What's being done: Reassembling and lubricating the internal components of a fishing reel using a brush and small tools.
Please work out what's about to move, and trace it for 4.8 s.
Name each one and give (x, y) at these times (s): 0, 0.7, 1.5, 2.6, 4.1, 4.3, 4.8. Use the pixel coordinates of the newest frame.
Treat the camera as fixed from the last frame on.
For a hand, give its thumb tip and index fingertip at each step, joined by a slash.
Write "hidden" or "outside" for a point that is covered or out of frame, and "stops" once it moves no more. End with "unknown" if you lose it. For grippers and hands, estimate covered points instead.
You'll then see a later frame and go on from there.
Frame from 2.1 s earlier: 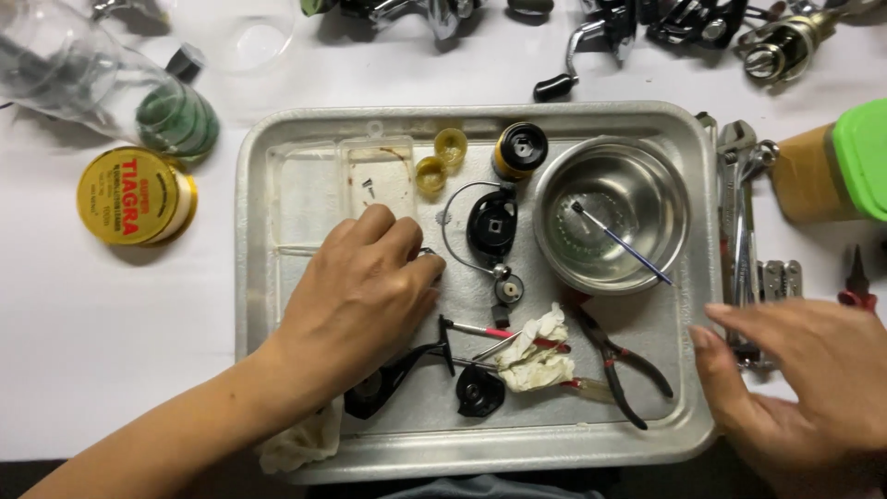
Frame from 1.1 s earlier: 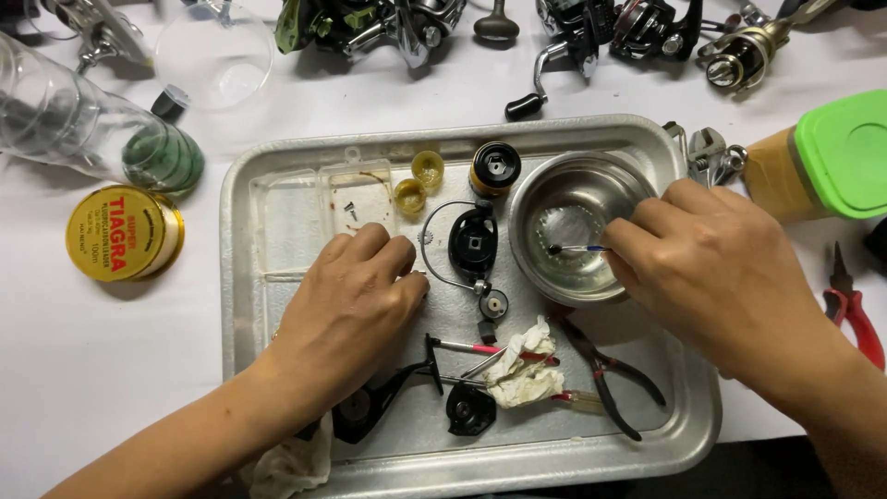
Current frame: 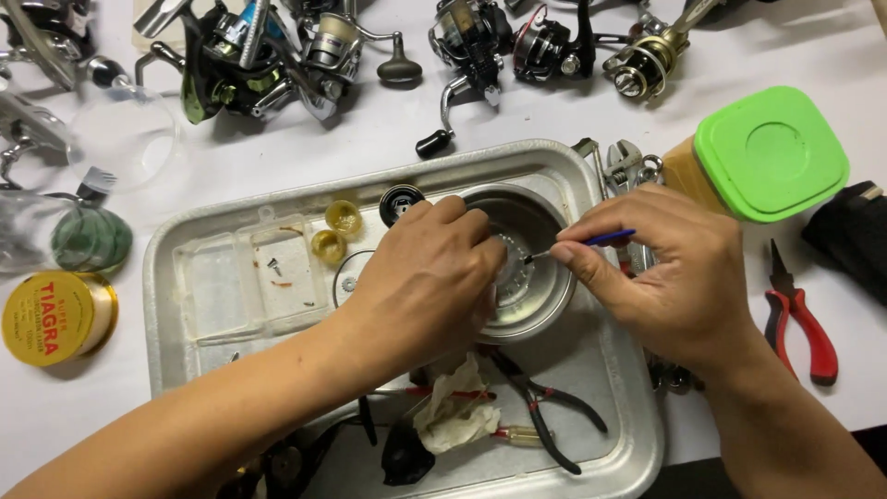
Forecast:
small blue-handled brush: (582, 244) (534, 257) (518, 280) (518, 283) (571, 264) (590, 261) (574, 272)
tiny metal ball bearing: (399, 320) (488, 270) (482, 284) (470, 287) hidden hidden (489, 269)
left hand: (482, 273)/(474, 275) (479, 343)/(443, 328) (468, 316)/(438, 324) (466, 322)/(442, 326) (484, 269)/(453, 290) (466, 277)/(469, 262) (479, 271)/(486, 251)
right hand: (551, 250)/(563, 240) (507, 262)/(522, 251) (490, 291)/(504, 274) (493, 293)/(503, 275) (541, 262)/(559, 253) (563, 260)/(575, 258) (547, 267)/(559, 264)

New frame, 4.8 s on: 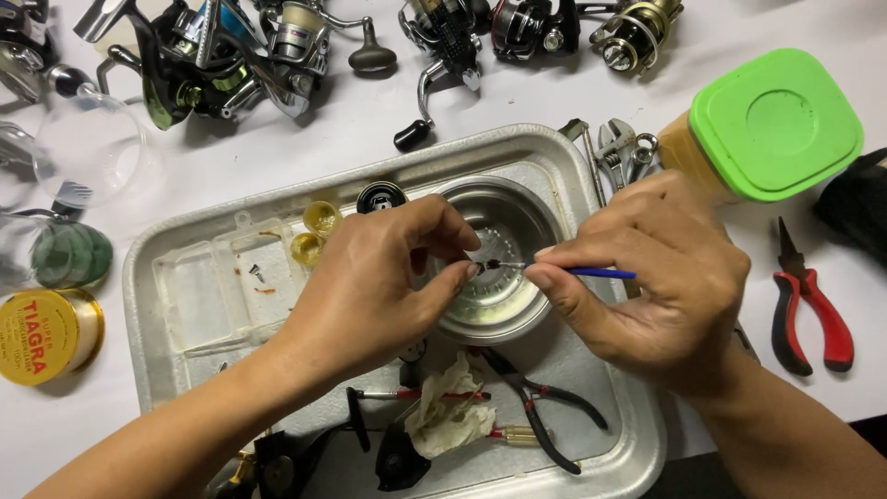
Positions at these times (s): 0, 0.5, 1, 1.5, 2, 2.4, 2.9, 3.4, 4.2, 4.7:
small blue-handled brush: (561, 269) (551, 269) (547, 271) (523, 271) (546, 275) (561, 271) (563, 269) (563, 269) (567, 280) (546, 283)
tiny metal ball bearing: (475, 268) (477, 266) hidden hidden hidden hidden hidden (476, 264) (466, 275) (459, 283)
left hand: (465, 269)/(471, 249) (467, 271)/(467, 262) (466, 272)/(469, 269) (460, 266)/(449, 276) (461, 279)/(466, 261) (476, 268)/(486, 252) (477, 262)/(465, 270) (464, 274)/(467, 253) (449, 273)/(463, 270) (449, 284)/(464, 262)
right hand: (532, 266)/(546, 261) (521, 267)/(536, 262) (511, 274)/(529, 261) (498, 287)/(527, 259) (514, 275)/(535, 263) (528, 271)/(543, 255) (529, 264)/(546, 253) (532, 266)/(546, 254) (531, 281)/(542, 263) (515, 286)/(523, 269)

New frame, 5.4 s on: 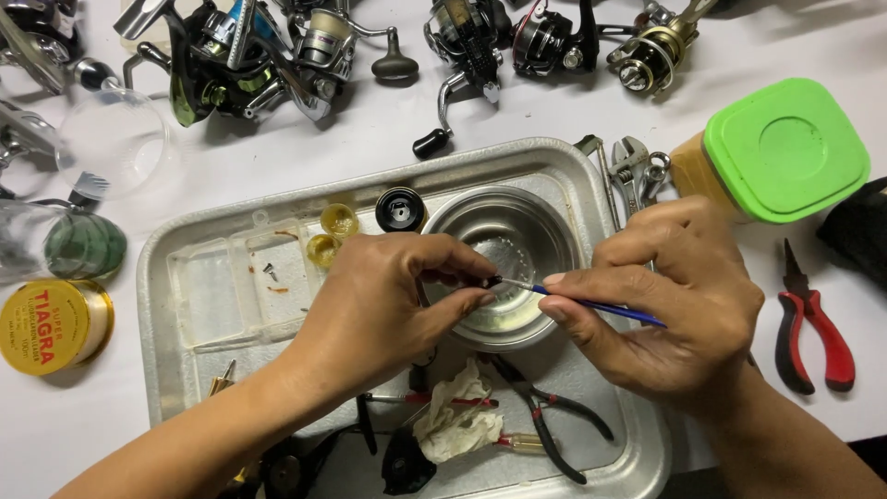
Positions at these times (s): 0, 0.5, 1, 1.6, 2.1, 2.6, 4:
small blue-handled brush: (577, 301) (580, 292) (574, 272) (545, 278) (545, 278) hidden hidden
tiny metal ball bearing: (488, 284) (488, 280) (476, 276) (440, 330) (419, 354) hidden hidden
crumpled stained white tissue: (457, 414) (457, 414) (457, 414) (457, 414) (445, 409) (431, 328) (412, 361)
left hand: (490, 298)/(492, 271) (487, 290)/(492, 270) (476, 287)/(477, 273) (442, 341)/(439, 342) (416, 360)/(418, 366) (401, 365)/(420, 365) (382, 362)/(382, 359)
right hand: (545, 300)/(553, 272) (548, 289)/(558, 273) (544, 274)/(559, 261) (497, 378)/(522, 364) (463, 449)/(479, 441) (424, 384)/(429, 349) (414, 344)/(422, 330)

